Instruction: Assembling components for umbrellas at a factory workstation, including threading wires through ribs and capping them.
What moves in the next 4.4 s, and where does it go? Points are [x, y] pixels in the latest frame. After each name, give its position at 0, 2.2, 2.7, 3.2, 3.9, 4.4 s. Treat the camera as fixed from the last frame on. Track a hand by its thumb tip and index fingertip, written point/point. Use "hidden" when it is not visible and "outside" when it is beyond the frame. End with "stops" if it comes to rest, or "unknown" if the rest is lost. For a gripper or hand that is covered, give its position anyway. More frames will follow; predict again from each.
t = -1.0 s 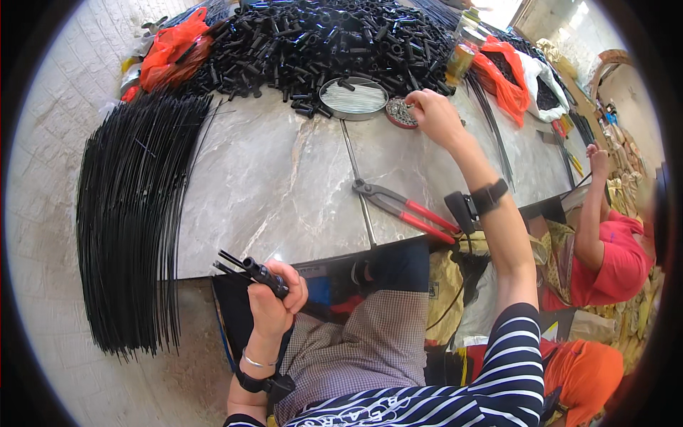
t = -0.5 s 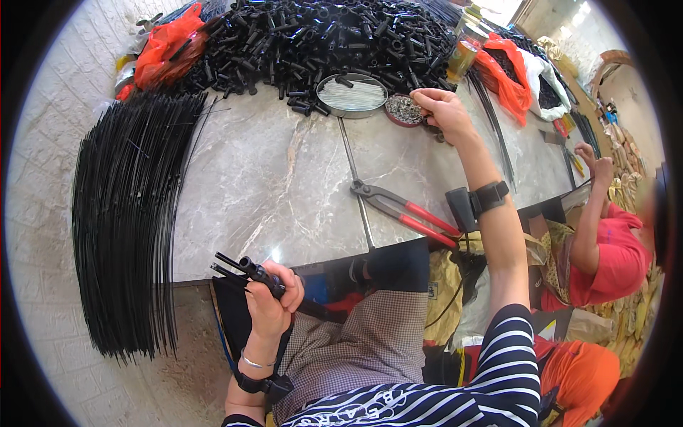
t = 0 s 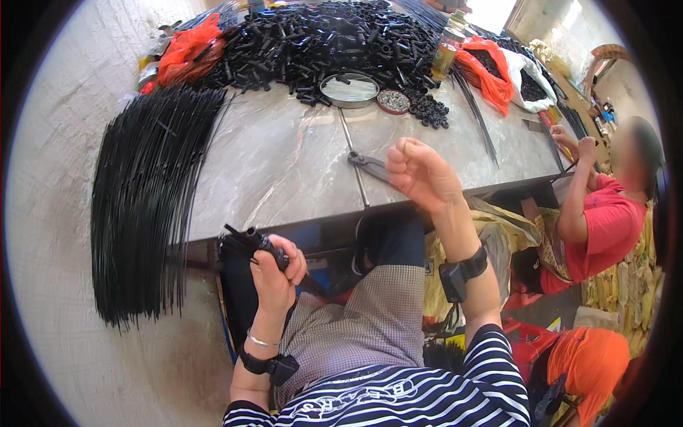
black umbrella rib bundle: [274, 255] [276, 253] [281, 251] [282, 253] [278, 247] [298, 277]
red-handled pliers: [374, 167] [374, 167] [374, 167] [374, 167] [374, 167] [386, 175]
left hand: [254, 255]/[291, 256] [278, 266]/[303, 228] [284, 266]/[309, 229] [287, 266]/[311, 232] [272, 253]/[303, 238] [284, 266]/[304, 264]
right hand: [411, 145]/[402, 146] [309, 258]/[298, 252] [315, 257]/[305, 253] [312, 260]/[306, 251] [366, 199]/[372, 177] [394, 197]/[400, 188]

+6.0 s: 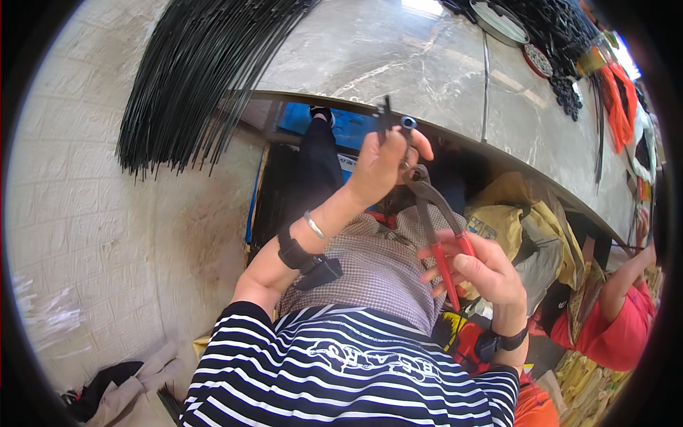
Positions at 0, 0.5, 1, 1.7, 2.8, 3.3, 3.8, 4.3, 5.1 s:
black umbrella rib bundle: [392, 128] [394, 133] [382, 110] [293, 170] [453, 192] [438, 236] [418, 218] [433, 178] [449, 202]
red-handled pliers: [441, 231] [451, 224] [453, 186] [540, 153] stops
left hand: [399, 130]/[426, 159] [394, 128]/[425, 154] [381, 110]/[420, 125] [100, 167]/[117, 156] [426, 192]/[443, 161] [477, 202]/[519, 147] [543, 71]/[551, 24] [478, 71]/[497, 49] [482, 97]/[519, 75]
right hand: [461, 250]/[438, 239] [464, 248]/[449, 255] [463, 230]/[464, 221] [520, 223]/[518, 213] [494, 167]/[488, 156] [445, 213]/[444, 203] [465, 102]/[460, 123] [447, 128]/[434, 121] [447, 155]/[450, 157]

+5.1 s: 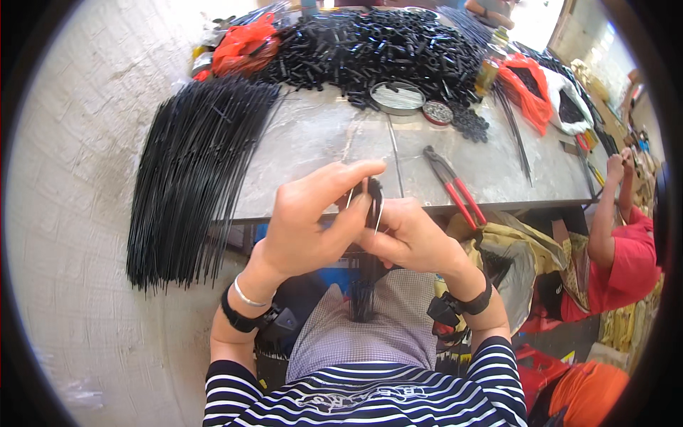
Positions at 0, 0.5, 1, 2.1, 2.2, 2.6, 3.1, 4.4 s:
black umbrella rib bundle: [364, 262] [373, 233] [368, 226] [372, 247] [368, 252] [377, 264] [370, 275] [363, 268]
round black notched cap: hidden hidden [462, 128] [467, 153] [463, 143] [405, 183] [393, 187] [372, 185]
left hand: [358, 194]/[374, 169] [368, 200]/[370, 170] [361, 193]/[359, 165] [371, 199]/[373, 169] [380, 196]/[382, 169] [398, 196]/[388, 167] [385, 208]/[386, 171] [357, 195]/[362, 167]
right hand: [358, 234]/[364, 234] [462, 148]/[458, 142] [460, 135]/[462, 124] [469, 160]/[468, 151] [467, 152]/[466, 143] [427, 198]/[425, 172] [417, 198]/[419, 182] [384, 196]/[380, 173]

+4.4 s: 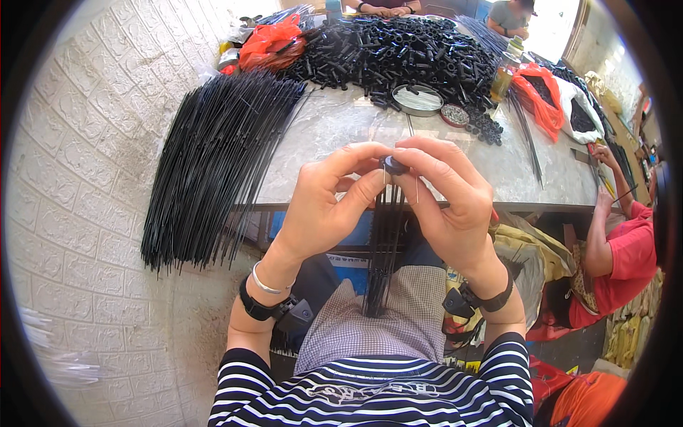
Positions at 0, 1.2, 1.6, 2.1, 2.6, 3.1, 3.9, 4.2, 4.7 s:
round black notched cap: [395, 165] [389, 165] [391, 165] [388, 166] [384, 167] [383, 169] [371, 174] [369, 177] [374, 188]
left hand: [381, 175]/[386, 151] [387, 184]/[384, 150] [395, 186]/[389, 149] [392, 185]/[388, 152] [390, 188]/[385, 153] [386, 188]/[383, 157] [380, 189]/[380, 160] [372, 190]/[377, 164] [373, 197]/[387, 174]
right hand: [406, 177]/[403, 152] [406, 177]/[402, 156] [409, 176]/[402, 156] [411, 177]/[405, 155] [405, 179]/[400, 159] [403, 184]/[403, 168] [394, 186]/[396, 168] [387, 194]/[392, 175] [387, 210]/[397, 191]

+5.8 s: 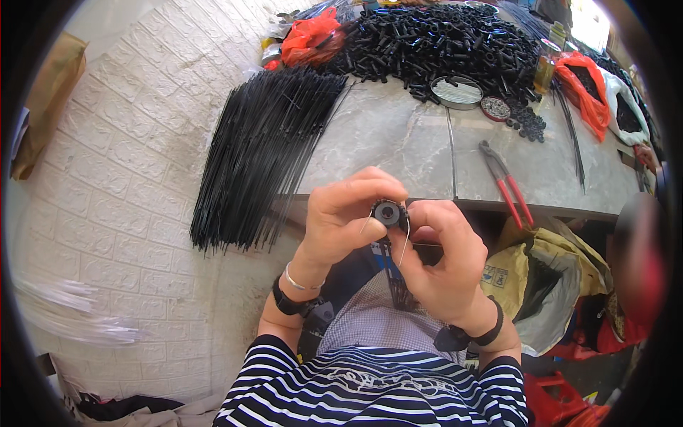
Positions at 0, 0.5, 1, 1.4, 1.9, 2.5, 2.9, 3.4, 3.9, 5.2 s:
black umbrella rib bundle: [391, 262] [392, 240] [386, 223] [371, 209] [384, 215] [385, 230] [396, 230] [409, 228] [407, 231] [407, 235]
round black notched cap: [387, 213] [382, 186] [369, 168] [350, 179] [371, 169] [357, 190] [369, 189] [396, 171] [407, 165] [420, 159]
left hand: [383, 231]/[398, 198] [375, 193]/[396, 175] [358, 173]/[385, 164] [333, 180]/[368, 175] [359, 176]/[387, 163] [346, 189]/[380, 187] [357, 191]/[392, 187] [384, 176]/[412, 162] [402, 171]/[416, 151] [412, 172]/[417, 141]
right hand: [397, 232]/[412, 213] [396, 210]/[402, 195] [386, 197]/[397, 187] [375, 209]/[387, 213] [387, 197]/[396, 183] [388, 211]/[394, 200] [398, 210]/[402, 198] [411, 208]/[424, 190] [416, 199]/[424, 188] [418, 189]/[433, 168]

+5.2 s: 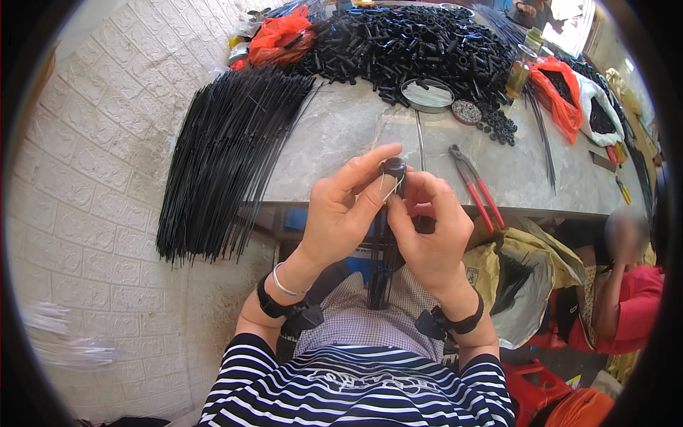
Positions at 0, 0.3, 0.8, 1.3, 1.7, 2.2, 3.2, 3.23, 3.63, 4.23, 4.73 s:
round black notched cap: [395, 168] [400, 165] [410, 166] [410, 170] [404, 171] [404, 170] [395, 168] [395, 168] [390, 173] [376, 190] [390, 177]
left hand: [386, 181]/[392, 149] [398, 182]/[399, 149] [404, 184]/[407, 152] [400, 184]/[407, 155] [390, 184]/[401, 159] [398, 183]/[404, 156] [397, 184]/[402, 155] [397, 184]/[402, 155] [382, 179]/[399, 161] [368, 197]/[392, 184] [381, 184]/[400, 163]
right hand: [392, 198]/[408, 177] [399, 194]/[414, 170] [424, 184]/[425, 157] [421, 181]/[425, 167] [413, 183]/[415, 172] [421, 180]/[419, 162] [413, 183]/[411, 164] [412, 182]/[410, 164] [400, 197]/[413, 177] [388, 225]/[404, 208] [400, 210]/[411, 197]

